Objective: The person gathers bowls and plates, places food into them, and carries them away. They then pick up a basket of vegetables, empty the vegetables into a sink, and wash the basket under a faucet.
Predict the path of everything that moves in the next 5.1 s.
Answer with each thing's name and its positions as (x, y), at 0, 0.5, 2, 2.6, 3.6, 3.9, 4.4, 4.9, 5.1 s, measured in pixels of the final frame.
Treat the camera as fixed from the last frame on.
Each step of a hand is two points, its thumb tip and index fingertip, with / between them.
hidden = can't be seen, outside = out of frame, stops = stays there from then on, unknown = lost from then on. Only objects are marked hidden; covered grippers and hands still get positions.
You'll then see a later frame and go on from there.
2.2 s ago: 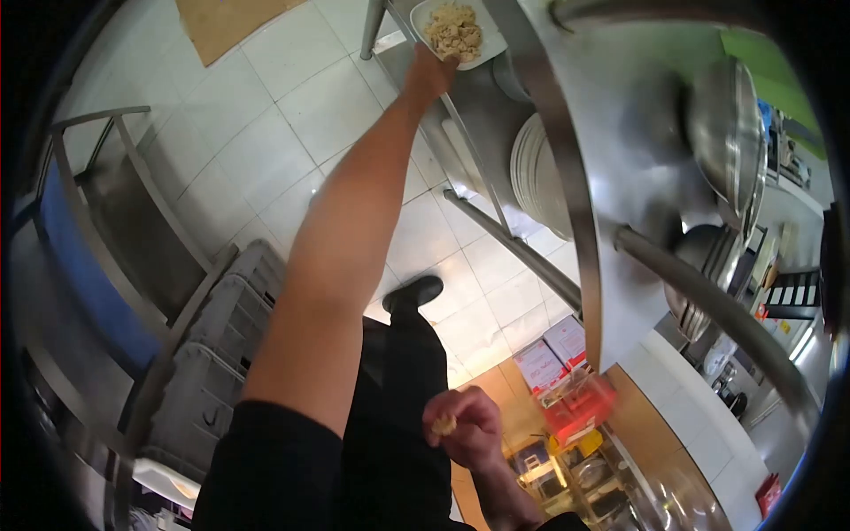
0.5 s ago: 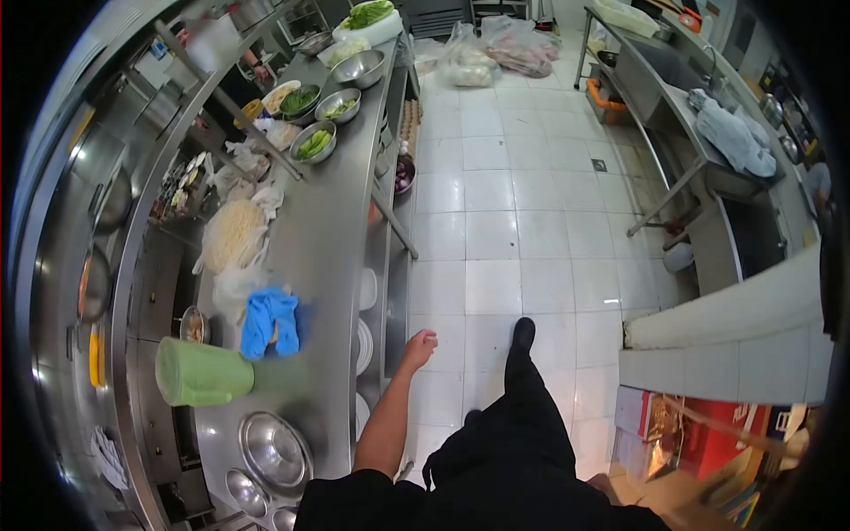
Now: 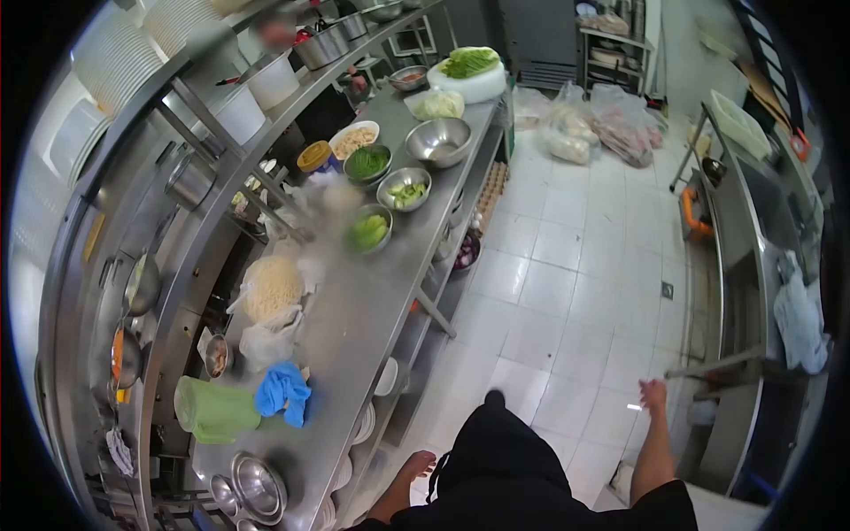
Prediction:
round white plate of shredded food: (353, 139) (353, 139) (365, 136) (387, 104) (619, 97) (667, 93) (732, 117) (802, 140) hidden
steel mixing bowl: (438, 141) (438, 141) (453, 130) (512, 118) (730, 138) (769, 167) (784, 224) (783, 216) (779, 210)
left hand: (435, 455)/(436, 456) (475, 249)/(479, 250) (372, 142)/(362, 145) (397, 120)/(385, 124) (602, 100)/(599, 103) (647, 87)/(647, 91) (715, 105)/(716, 111) (789, 133)/(795, 137) (808, 155)/(811, 163)
right hand: (636, 387)/(641, 393) (598, 309)/(597, 309) (481, 120)/(480, 123) (541, 117)/(536, 119) (731, 158)/(731, 160) (766, 183)/(767, 186) (784, 235)/(782, 238) (777, 220)/(778, 222) (768, 207)/(769, 209)

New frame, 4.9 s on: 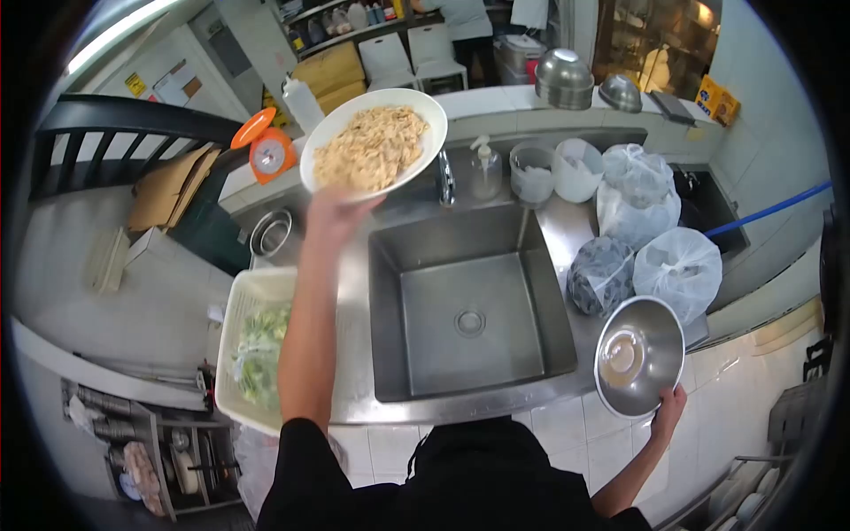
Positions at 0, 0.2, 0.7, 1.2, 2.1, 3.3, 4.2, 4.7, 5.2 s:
round white plate of shredded food: (373, 145) (403, 102) (425, 101) (415, 103) stops
steel mixing bowl: (639, 356) (631, 368) (602, 412) (553, 377) (344, 224) (276, 245) stops
nested steel pots: (275, 234) (275, 234) (275, 234) (275, 234) (259, 214) (272, 240) stops
left hand: (352, 200)/(354, 169) (388, 129)/(392, 119) (418, 118)/(419, 112) (390, 153)/(387, 149) (269, 236)/(266, 231) (403, 484)/(402, 478) outside/(557, 528) outside (259, 427)/(263, 424)
right hand: (663, 390)/(661, 384) (647, 414)/(647, 408) (610, 459)/(612, 453) (589, 421)/(591, 407) (366, 228)/(369, 229) (483, 359)/(483, 353) (449, 373)/(423, 362) (403, 328)/(399, 323) (286, 273)/(286, 267)

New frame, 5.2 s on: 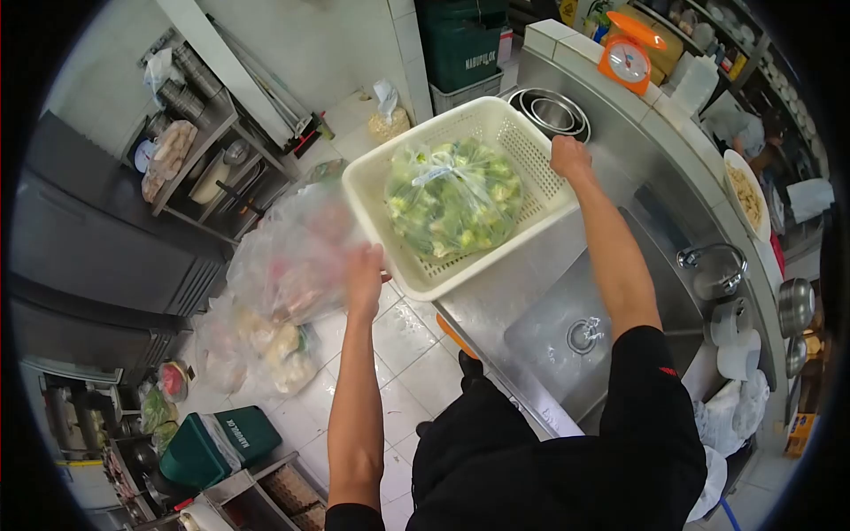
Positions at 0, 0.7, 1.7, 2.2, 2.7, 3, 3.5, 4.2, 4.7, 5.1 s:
white basket with bagged green vegetables: (461, 195) (479, 200) (522, 243) (488, 226) (416, 349) (416, 349) (416, 349) (416, 349) hidden hidden
empty white perforated basket: (452, 212) (479, 217) (261, 277) (214, 427) (244, 448) (206, 422) (285, 330) (246, 371) (246, 502) (239, 529)
left hand: (377, 247)/(377, 245) (355, 246)/(367, 245) (173, 302)/(171, 277) (186, 493)/(172, 471) (281, 510)/(267, 501) (356, 520)/(355, 515) (426, 526)/(432, 522) (392, 507)/(395, 503) (295, 524)/(293, 526) (299, 529)/(298, 530)
right hand: (558, 159)/(559, 152) (566, 169)/(560, 163) (629, 256)/(628, 252) (574, 248)/(593, 231) (248, 390)/(242, 377) (210, 415)/(210, 417) (283, 315)/(281, 311) (225, 331)/(225, 331) (199, 462)/(199, 455) (199, 496)/(199, 491)

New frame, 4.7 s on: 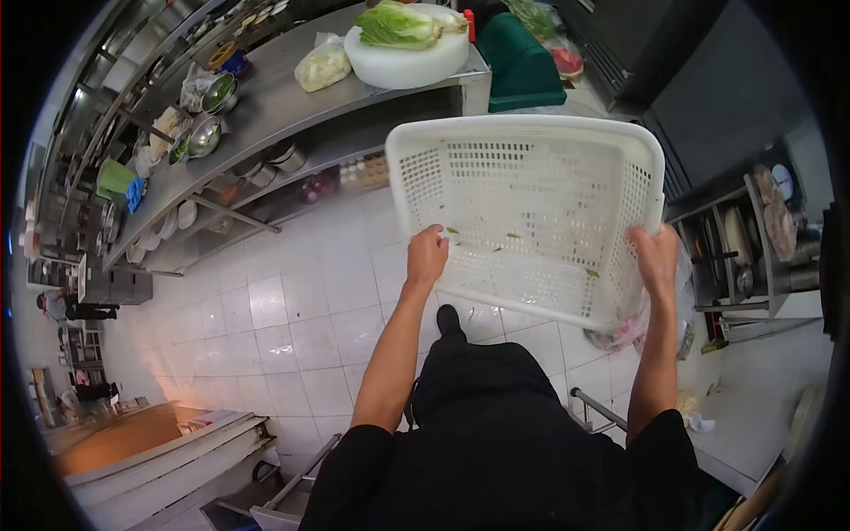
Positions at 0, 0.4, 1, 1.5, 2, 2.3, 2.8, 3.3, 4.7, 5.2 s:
empty white perforated basket: (526, 216) (500, 190) (605, 204) (629, 193) (595, 93) (594, 61) (589, 30) (588, 17) outside outside
left hand: (447, 241)/(443, 232) (424, 221)/(424, 218) (518, 201)/(514, 201) (494, 214)/(475, 196) (530, 121)/(525, 107) (525, 82)/(521, 68) (530, 45)/(526, 36) (545, 26)/(538, 18) (547, 14)/(539, 10) (543, 18)/(534, 13)
right hand: (636, 233)/(637, 230) (610, 206)/(609, 202) (682, 260)/(678, 254) (701, 228)/(696, 221) (599, 99)/(599, 87) (531, 72)/(529, 71) (531, 57)/(533, 55) (558, 31)/(557, 28) (570, 26)/(573, 29) (560, 26)/(569, 31)

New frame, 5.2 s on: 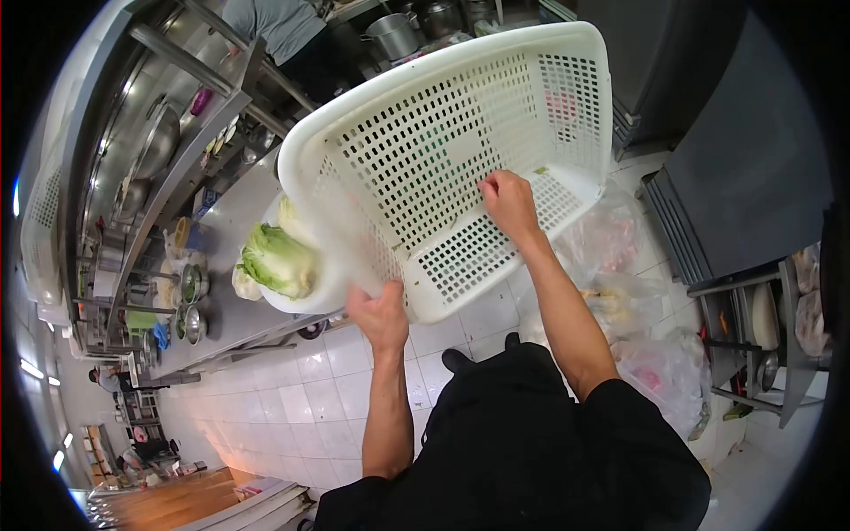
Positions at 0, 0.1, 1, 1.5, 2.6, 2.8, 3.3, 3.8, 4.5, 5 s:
empty white perforated basket: (452, 166) (450, 166) (410, 325) (381, 441) (325, 505) (310, 503) outside outside outside outside
left hand: (392, 276)/(382, 261) (391, 278)/(381, 260) (386, 426)/(372, 413) (394, 510)/(379, 504) outside outside outside outside outside outside
right hand: (470, 193)/(490, 190) (469, 195)/(490, 192) (485, 282)/(489, 281) (439, 350)/(439, 338) (353, 423)/(353, 417) (338, 432)/(340, 429) (406, 469)/(406, 480) (350, 455)/(351, 449) (232, 509)/(229, 507) (192, 530)/(185, 527)

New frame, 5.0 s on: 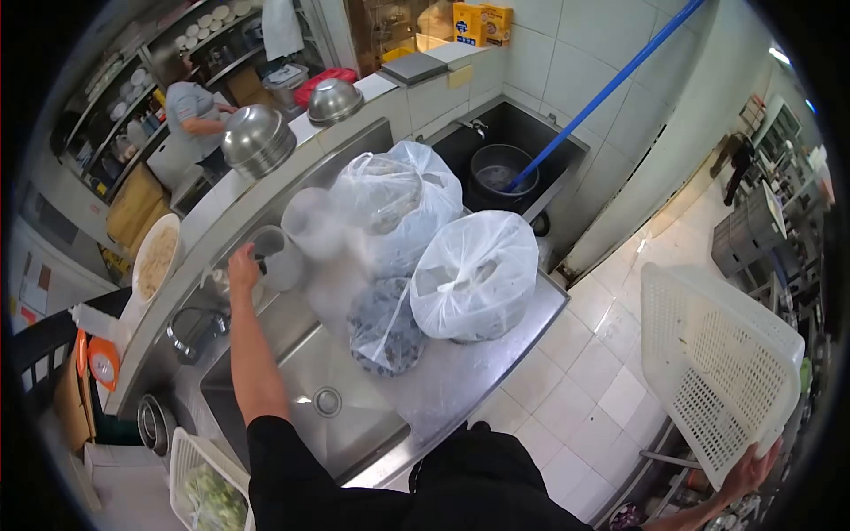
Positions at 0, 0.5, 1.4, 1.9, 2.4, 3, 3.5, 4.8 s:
empty white perforated basket: (720, 372) (694, 329) (638, 205) (565, 145) (535, 121) (521, 114) (543, 119) (527, 123)
gray scouring pad: (276, 265) (259, 239) (633, 197) (579, 165) (491, 130) (519, 182) (508, 185) hidden
left hand: (250, 262)/(252, 245) (254, 240)/(253, 239) (588, 168)/(580, 150) (533, 167)/(517, 150) (513, 165)/(493, 150) (522, 156)/(501, 144) (534, 159)/(515, 144) (517, 158)/(496, 138)
right hand: (761, 445)/(772, 434) (765, 397)/(772, 401) (687, 246)/(682, 236) (591, 192)/(593, 167) (502, 145)/(499, 134) (519, 180)/(510, 177) (516, 194)/(509, 192) (524, 172)/(519, 173)

